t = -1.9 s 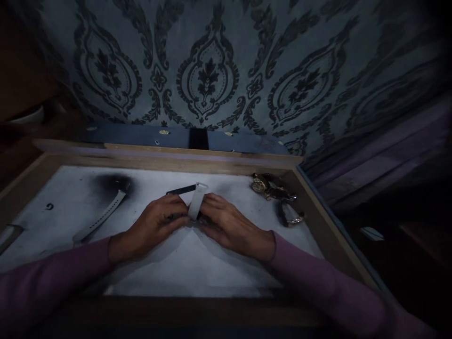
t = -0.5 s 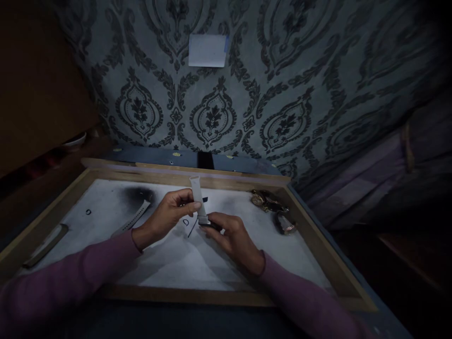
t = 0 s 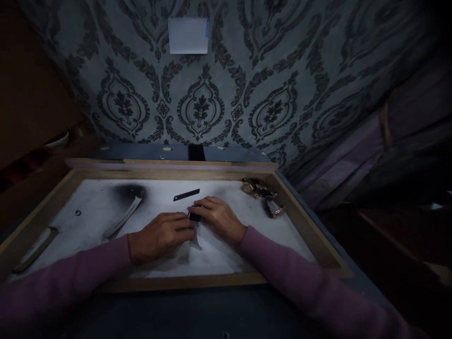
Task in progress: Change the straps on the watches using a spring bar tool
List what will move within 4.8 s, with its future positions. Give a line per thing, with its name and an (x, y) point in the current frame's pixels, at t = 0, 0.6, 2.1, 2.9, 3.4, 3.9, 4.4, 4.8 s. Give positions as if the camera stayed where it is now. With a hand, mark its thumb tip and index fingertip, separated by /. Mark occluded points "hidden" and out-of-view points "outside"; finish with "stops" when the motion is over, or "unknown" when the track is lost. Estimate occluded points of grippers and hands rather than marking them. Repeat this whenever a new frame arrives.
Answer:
thin metal spring bar tool: hidden hidden (215, 213) (222, 213) (225, 218) (222, 219) stops
left hand: (191, 234)/(194, 239) (188, 235)/(198, 237) (195, 232)/(200, 215) (197, 229)/(208, 219) (192, 228)/(210, 218) stops
right hand: (197, 212)/(188, 210) (196, 221)/(189, 210) (220, 216)/(219, 215) (220, 208)/(226, 205) (230, 218)/(227, 221) (227, 215)/(224, 222) stops

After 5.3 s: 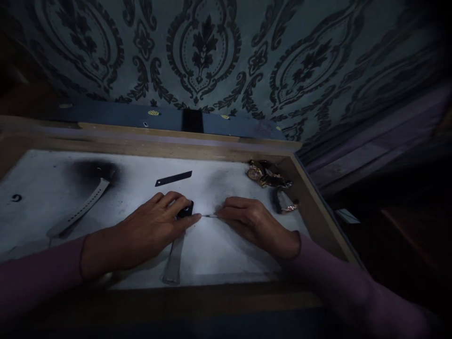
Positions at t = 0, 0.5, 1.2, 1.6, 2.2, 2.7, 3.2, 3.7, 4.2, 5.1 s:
left hand: (177, 222)/(203, 215) (180, 225)/(204, 213) (184, 230)/(194, 214) (182, 228)/(197, 214) (180, 227)/(198, 216) (180, 227)/(199, 216) (180, 224)/(199, 217) (179, 224)/(197, 214) (177, 224)/(192, 218) (171, 220)/(193, 215)

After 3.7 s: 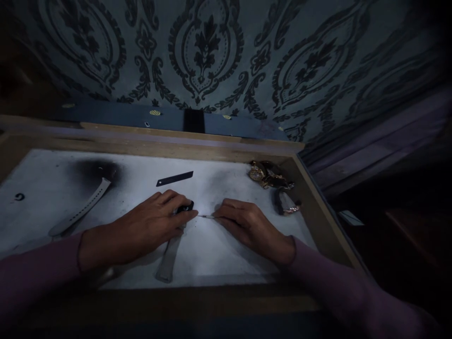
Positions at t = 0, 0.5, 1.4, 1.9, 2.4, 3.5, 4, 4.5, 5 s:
black smartwatch with grey strap: (183, 215) (182, 215) (182, 214) (180, 214) (180, 212) (179, 220) stops
thin metal spring bar tool: (210, 217) (209, 217) (208, 216) (209, 216) (208, 214) (204, 214) (201, 207) (200, 208) (197, 202)
left hand: (180, 225)/(198, 215) (178, 224)/(193, 218) (172, 221)/(194, 216) (177, 225)/(194, 215) (181, 224)/(193, 215) (187, 222)/(189, 225) (187, 224)/(191, 215) (178, 236)/(180, 218) (182, 235)/(187, 195)
right hand: (217, 216)/(213, 225) (217, 215)/(214, 225) (215, 216)/(212, 225) (214, 215)/(212, 223) (215, 213)/(213, 220) (195, 211)/(200, 215) (197, 205)/(199, 212) (196, 204)/(199, 212) (188, 202)/(192, 209)

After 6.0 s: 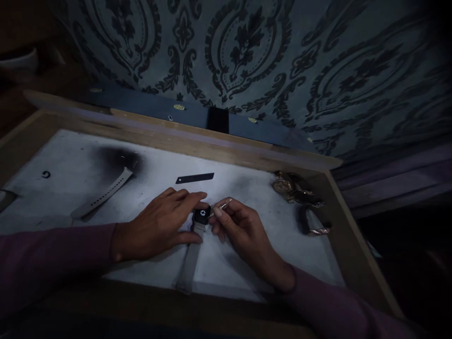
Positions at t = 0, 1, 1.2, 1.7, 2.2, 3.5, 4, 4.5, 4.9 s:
black smartwatch with grey strap: (200, 224) (198, 225) (197, 226) (197, 226) (197, 226) (197, 225) (201, 225) (206, 212) (201, 200)
thin metal spring bar tool: (221, 207) (218, 213) (219, 209) (217, 209) (216, 209) (216, 206) (228, 210) (228, 218) (224, 216)
left hand: (199, 240)/(209, 198) (200, 240)/(210, 200) (201, 239)/(211, 199) (202, 238)/(212, 200) (201, 237)/(211, 199) (203, 239)/(209, 197) (194, 234)/(207, 223) (202, 219)/(197, 221) (217, 197)/(209, 201)
right hand: (213, 208)/(212, 216) (210, 214)/(210, 223) (210, 211)/(211, 219) (209, 210)/(209, 215) (209, 210)/(207, 215) (210, 204)/(211, 213) (226, 200)/(225, 212) (221, 202)/(220, 216) (218, 199)/(215, 214)

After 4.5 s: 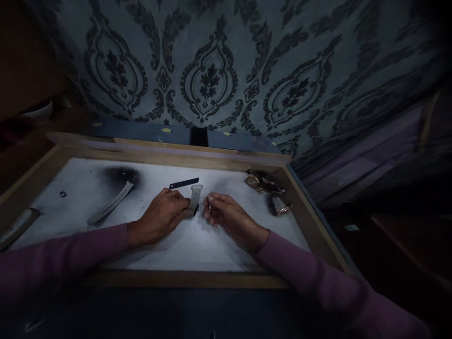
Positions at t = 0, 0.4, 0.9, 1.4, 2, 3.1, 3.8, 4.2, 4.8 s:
black smartwatch with grey strap: (194, 205) (187, 192) (212, 199) (210, 193) (196, 188) (192, 200) (191, 199) (193, 208) (197, 219)
thin metal spring bar tool: (210, 206) (208, 206) hidden hidden (211, 181) hidden (201, 205) (203, 205) (205, 204)
left hand: (192, 210)/(189, 214) (196, 187)/(194, 194) (216, 210)/(207, 216) (215, 204)/(206, 207) (197, 182)/(191, 201) (196, 188)/(184, 197) (184, 191)/(193, 193) (184, 197)/(186, 201) (184, 228)/(181, 235)
right hand: (204, 195)/(205, 206) (202, 195)/(201, 205) (200, 187)/(204, 199) (207, 184)/(210, 199) (206, 180)/(201, 195) (184, 202)/(186, 211) (186, 204)/(194, 217) unknown

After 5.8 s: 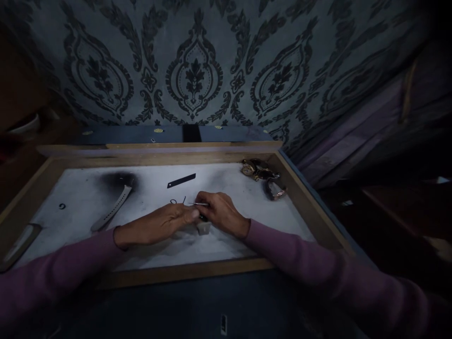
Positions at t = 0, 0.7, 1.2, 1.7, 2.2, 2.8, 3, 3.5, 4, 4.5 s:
black smartwatch with grey strap: (203, 221) (198, 225) (199, 221) (199, 217) (198, 217) (196, 215) stops
thin metal spring bar tool: (200, 203) (201, 201) (206, 189) (220, 189) (217, 188) (211, 196) (207, 199) stops
left hand: (200, 215)/(206, 236) (198, 234)/(205, 213) (200, 233)/(205, 211) (197, 230)/(202, 208) (198, 228)/(203, 207) (198, 226)/(200, 205) stops
right hand: (194, 206)/(195, 208) (195, 201)/(198, 210) (204, 184)/(204, 193) (215, 184)/(218, 187) (214, 181)/(214, 185) (210, 189)/(212, 194) (207, 192)/(211, 197) stops

